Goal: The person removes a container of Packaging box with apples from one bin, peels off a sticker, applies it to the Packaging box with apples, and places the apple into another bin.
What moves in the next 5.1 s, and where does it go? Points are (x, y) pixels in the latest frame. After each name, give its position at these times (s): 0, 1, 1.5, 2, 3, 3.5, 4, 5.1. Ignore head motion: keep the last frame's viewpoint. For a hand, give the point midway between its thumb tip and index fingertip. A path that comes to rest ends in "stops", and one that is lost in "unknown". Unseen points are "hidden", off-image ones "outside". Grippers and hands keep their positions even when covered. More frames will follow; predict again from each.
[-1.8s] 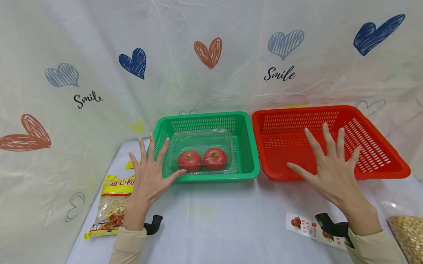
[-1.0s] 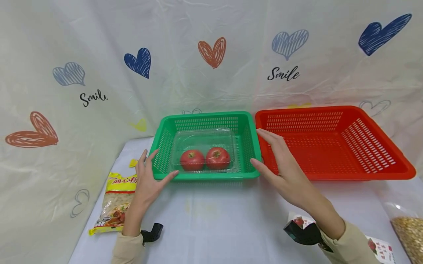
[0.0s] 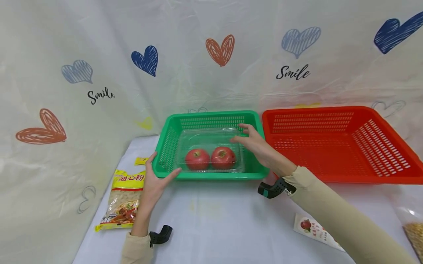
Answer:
clear plastic box of two apples: (210, 150) (210, 150) (210, 150) (208, 149) (202, 148) (204, 147) (206, 139) (229, 225)
right hand: (241, 132) (238, 142) (234, 143) (237, 141) (229, 136) (233, 135) (246, 128) (271, 201)

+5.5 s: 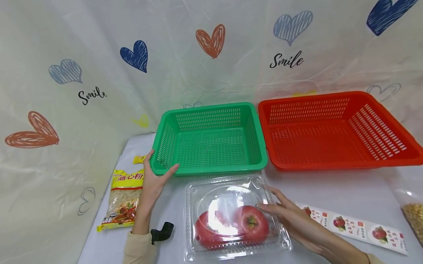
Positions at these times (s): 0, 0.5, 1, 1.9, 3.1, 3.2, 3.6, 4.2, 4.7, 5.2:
white strip of apple stickers: (348, 226) (348, 226) (348, 226) (348, 226) (348, 226) (348, 226) (344, 225) (344, 224) (324, 210) (285, 171)
single apple label sticker: (313, 214) (313, 214) (313, 214) (313, 214) (313, 214) (313, 214) (313, 216) (314, 214) (303, 199) (279, 151)
left hand: (169, 158) (169, 158) (169, 158) (168, 157) (183, 187) (193, 195) (204, 201) stops
right hand: (269, 197) (269, 194) (269, 197) (270, 196) (335, 220) (336, 223) (338, 224) (337, 223) (325, 216) (287, 174)

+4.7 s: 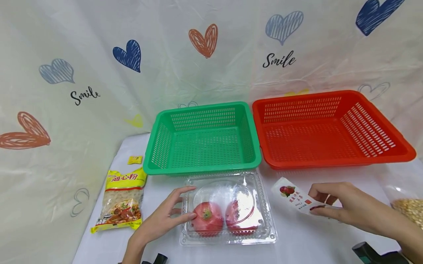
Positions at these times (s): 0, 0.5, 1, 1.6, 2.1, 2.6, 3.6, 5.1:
white strip of apple stickers: (315, 207) (275, 169) (248, 153) (240, 155) (232, 161) (226, 168) (215, 181) (158, 187)
single apple label sticker: (293, 196) (268, 150) (246, 128) (236, 129) (230, 133) (222, 146) (215, 158) (227, 162)
left hand: (199, 201) (199, 200) (200, 199) (198, 198) (208, 174) (224, 167) (218, 167) (163, 183)
right hand: (317, 212) (280, 173) (249, 146) (240, 149) (233, 155) (226, 164) (223, 167) (247, 161)

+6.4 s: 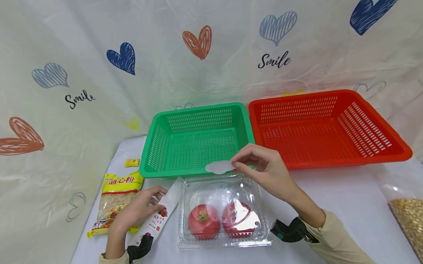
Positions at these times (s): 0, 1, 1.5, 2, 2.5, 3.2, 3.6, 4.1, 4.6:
single apple label sticker: (220, 167) (218, 167) (215, 166) (211, 164) (206, 169) (213, 175) (216, 189) (216, 201) (217, 204)
left hand: (173, 204) (173, 200) (169, 185) (203, 175) (205, 168) (210, 177) (213, 187) (215, 200) (216, 204)
right hand: (239, 166) (236, 165) (234, 164) (222, 165) (216, 183) (222, 174) (223, 184) (224, 196) (225, 201)

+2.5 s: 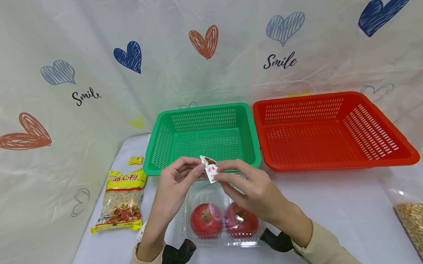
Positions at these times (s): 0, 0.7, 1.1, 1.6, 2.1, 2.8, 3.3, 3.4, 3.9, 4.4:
single apple label sticker: (210, 169) (217, 175) (220, 189) (220, 201) (220, 204) (220, 205) (221, 204) (220, 204) (220, 202) (219, 199)
left hand: (209, 167) (214, 177) (217, 187) (219, 200) (220, 204) (219, 204) (220, 204) (220, 205) (220, 203) (218, 196)
right hand: (221, 183) (226, 174) (227, 184) (228, 196) (228, 201) (228, 202) (228, 202) (227, 202) (227, 198) (230, 192)

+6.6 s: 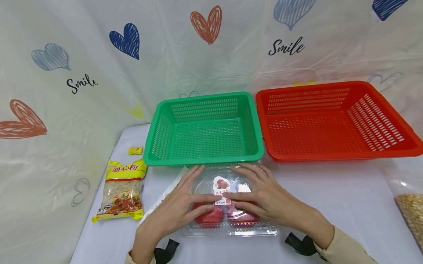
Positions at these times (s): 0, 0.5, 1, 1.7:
left hand: (222, 205) (221, 209) (219, 209) (188, 181)
right hand: (234, 203) (236, 211) (241, 211) (270, 178)

